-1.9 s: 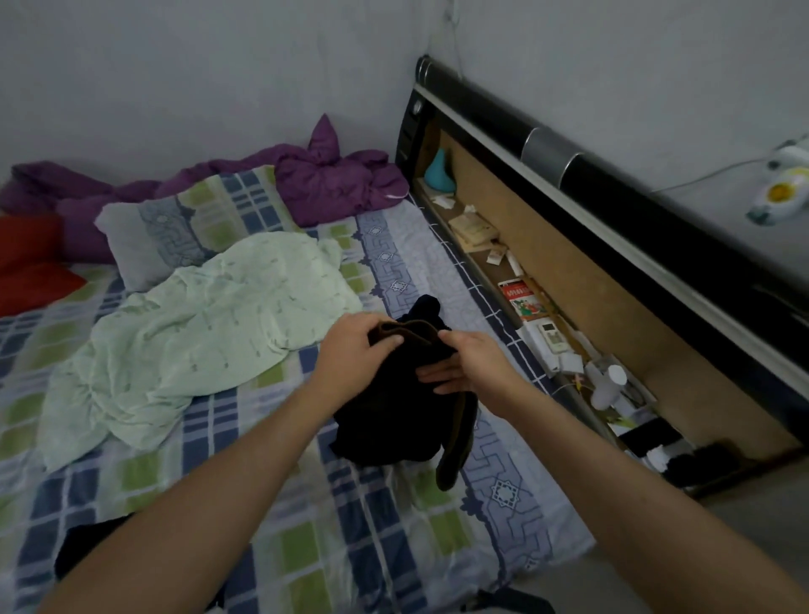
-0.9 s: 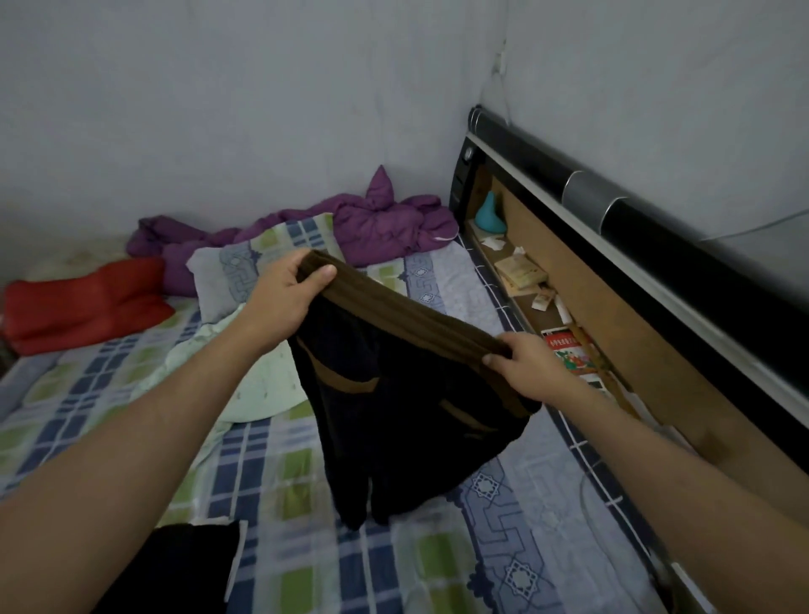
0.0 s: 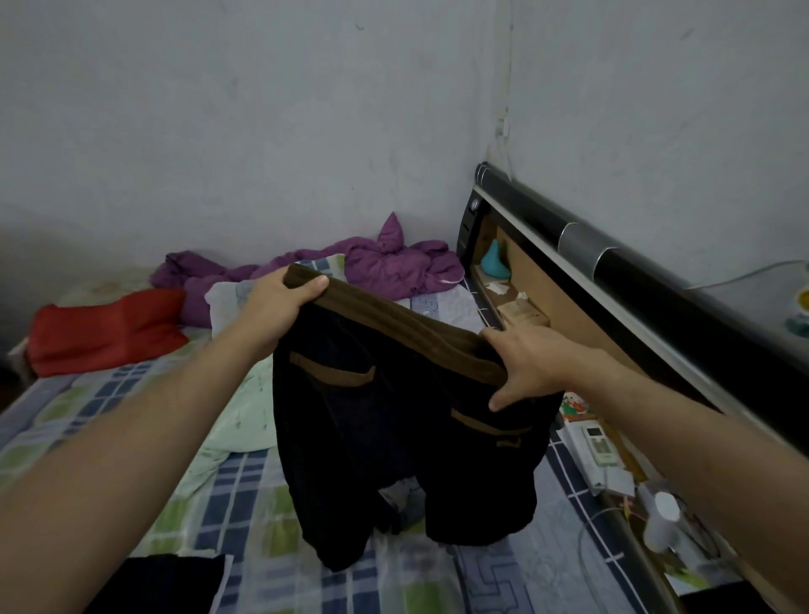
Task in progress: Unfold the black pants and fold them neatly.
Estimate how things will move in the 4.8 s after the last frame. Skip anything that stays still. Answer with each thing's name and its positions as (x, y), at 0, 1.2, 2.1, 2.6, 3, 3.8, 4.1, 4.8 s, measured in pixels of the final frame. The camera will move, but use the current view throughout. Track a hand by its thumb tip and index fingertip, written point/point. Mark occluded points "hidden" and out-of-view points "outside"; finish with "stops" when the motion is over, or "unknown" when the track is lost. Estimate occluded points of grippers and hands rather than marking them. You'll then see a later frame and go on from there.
black pants with brown waistband: (407, 418) (431, 443) (424, 487) (444, 478) (484, 436) (467, 477) (456, 523) (413, 595)
left hand: (326, 278)/(321, 284) (394, 344)/(392, 354) (427, 380)/(422, 393) (420, 401)/(419, 404) (455, 367)/(466, 381) (369, 433)/(378, 439) (326, 516)/(330, 521) outside
right hand: (493, 402)/(489, 357) (453, 350)/(446, 361) (430, 396)/(424, 402) (459, 407)/(438, 415) (506, 547)/(461, 596) (563, 473)/(556, 475) (511, 535)/(510, 536) outside

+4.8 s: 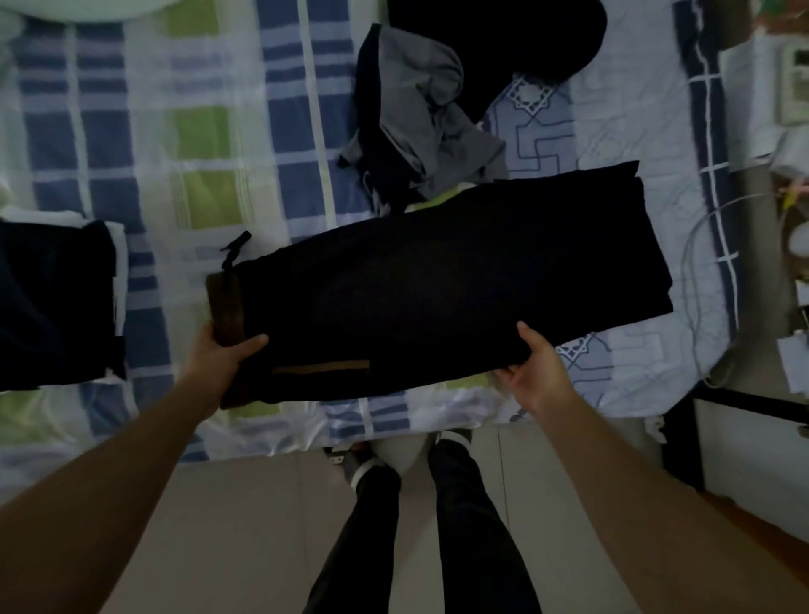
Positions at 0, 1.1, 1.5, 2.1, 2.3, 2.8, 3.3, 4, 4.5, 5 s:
black pants with brown waistband: (442, 289) (391, 295) (403, 289) (402, 286) (359, 292) (330, 304) (338, 303) (306, 303) (280, 290) (270, 301)
left hand: (269, 336)/(243, 322) (513, 327)/(508, 276) (518, 290)/(514, 249) (490, 281)/(485, 269) (427, 270)/(466, 265) (432, 338)/(432, 315) (412, 356)/(396, 385) (352, 270)/(361, 260) (248, 256)/(269, 255) (207, 267)/(221, 268)
right hand: (512, 328)/(502, 330) (600, 253)/(616, 256) (594, 245)/(595, 257) (582, 238)/(580, 216) (470, 287)/(463, 251) (471, 233)/(467, 203) (491, 271)/(505, 271) (390, 283)/(386, 256) (244, 345)/(245, 291) (319, 353)/(317, 302)

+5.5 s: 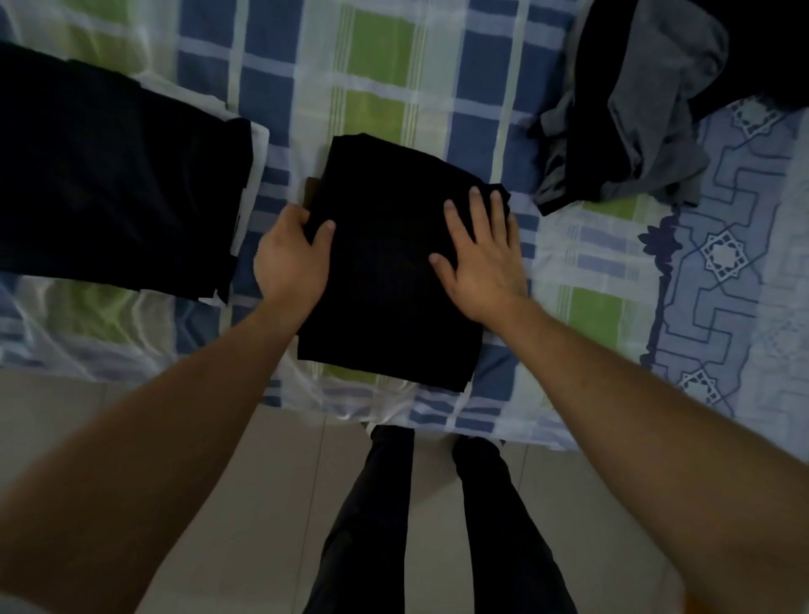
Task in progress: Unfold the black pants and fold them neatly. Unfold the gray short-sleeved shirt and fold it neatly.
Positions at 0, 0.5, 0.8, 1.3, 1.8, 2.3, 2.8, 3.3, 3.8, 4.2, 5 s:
black pants with brown waistband: (398, 262) (402, 262) (411, 268) (374, 266) (8, 148) (76, 179) (81, 179) (138, 188) stops
gray short-sleeved shirt with black collar: (626, 108) (626, 108) (626, 108) (626, 108) (626, 108) (626, 108) (626, 108) (626, 108) (626, 108) (634, 123) outside
left hand: (326, 220)/(305, 222) (355, 188)/(325, 192) (369, 209)/(367, 202) (262, 248)/(262, 219) outside (106, 252)/(88, 280) (61, 225)/outside (131, 203)/(80, 166) (503, 184)/(484, 145) (619, 144)/(586, 113) outside
right hand: (436, 255)/(454, 205) (462, 320)/(496, 282) (451, 338)/(459, 323) (467, 302)/(466, 270) (105, 67)/(73, 52) (169, 97)/(147, 62) (161, 215)/(157, 153) (250, 210)/(255, 128) (592, 254)/(596, 233) (686, 270)/(683, 251) outside

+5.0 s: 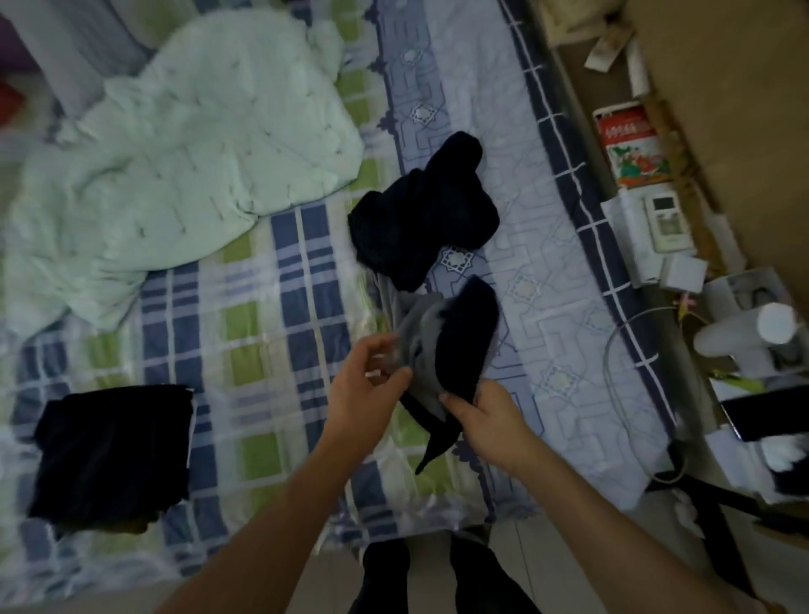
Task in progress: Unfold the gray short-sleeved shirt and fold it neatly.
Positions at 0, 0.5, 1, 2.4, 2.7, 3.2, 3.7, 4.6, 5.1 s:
gray short-sleeved shirt with black collar: (442, 354) (506, 455) (518, 459) (422, 455) (394, 447) (386, 466) (282, 544) outside (399, 570)
left hand: (407, 367)/(399, 340) (475, 382)/(525, 350) (566, 411)/(498, 465) (206, 476)/(277, 412) (163, 581)/(232, 598) outside outside outside (273, 538)/(255, 540)
right hand: (442, 391)/(429, 392) (549, 466)/(562, 485) (705, 483)/(691, 467) (687, 437)/(723, 505) (594, 450)/(586, 466) (528, 471)/(496, 447) (423, 547)/(387, 501) outside (467, 512)/(487, 505)

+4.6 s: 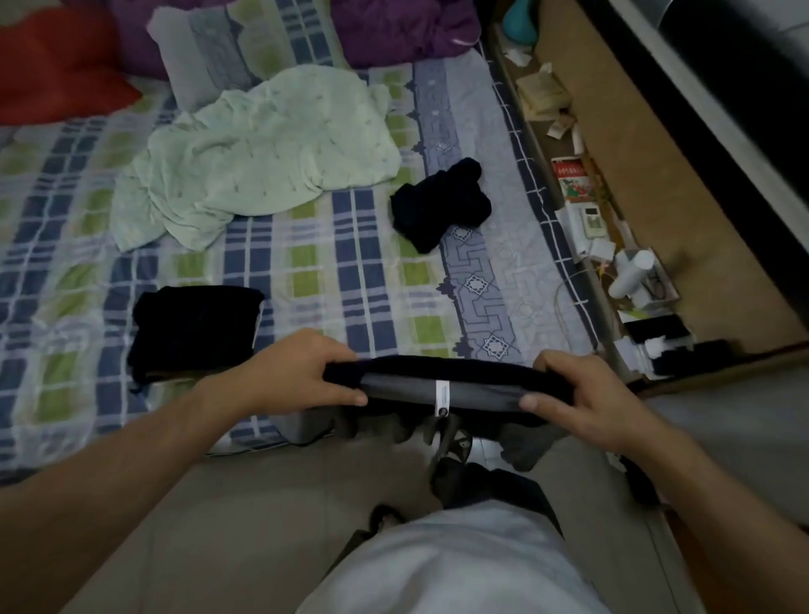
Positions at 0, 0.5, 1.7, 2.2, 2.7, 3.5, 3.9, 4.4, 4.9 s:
gray short-sleeved shirt with black collar: (436, 408) (431, 357) (409, 330) (409, 319) (410, 320) (413, 322) (410, 323) (413, 319) (417, 324)
left hand: (370, 398)/(341, 390) (368, 318)/(356, 319) (358, 266)/(346, 276) (347, 289)/(343, 297) (340, 300)/(327, 309) (429, 305)/(430, 294) (469, 304)/(462, 282) (460, 283)/(456, 280) (459, 283)/(456, 277)
right hand: (518, 395)/(542, 392) (479, 313)/(490, 310) (438, 260)/(452, 267) (455, 280)/(463, 284) (478, 279)/(485, 279) (497, 286)/(498, 287) (493, 300)/(495, 297) (502, 286)/(502, 290) (441, 321)/(442, 315)

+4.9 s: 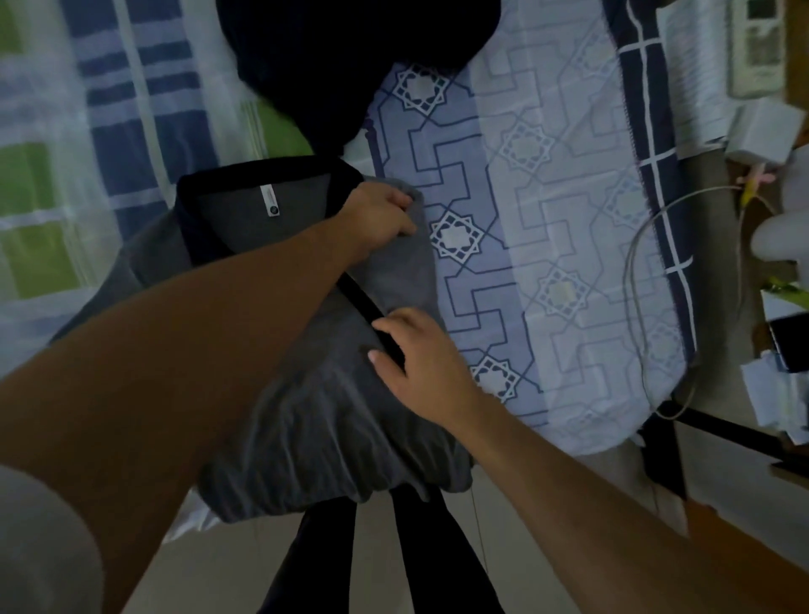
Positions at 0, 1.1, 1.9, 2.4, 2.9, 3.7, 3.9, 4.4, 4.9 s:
gray short-sleeved shirt with black collar: (322, 348) (279, 367) (242, 373) (233, 374) (271, 359) (315, 341) (325, 335) (323, 362) (320, 418)
left hand: (418, 228)/(411, 206) (104, 345)/(88, 339) (38, 327)/(49, 339) (184, 386)/(181, 357) (183, 414)/(185, 382) (246, 493)/(234, 491) (266, 532)/(257, 518) (234, 548)/(224, 549) outside
right hand: (372, 351)/(378, 322) (157, 300)/(148, 280) (160, 279)/(159, 268) (109, 270)/(144, 280) (150, 263)/(173, 273) (436, 419)/(458, 447) (476, 497)/(496, 506) (475, 487)/(474, 472) (512, 564)/(510, 553)

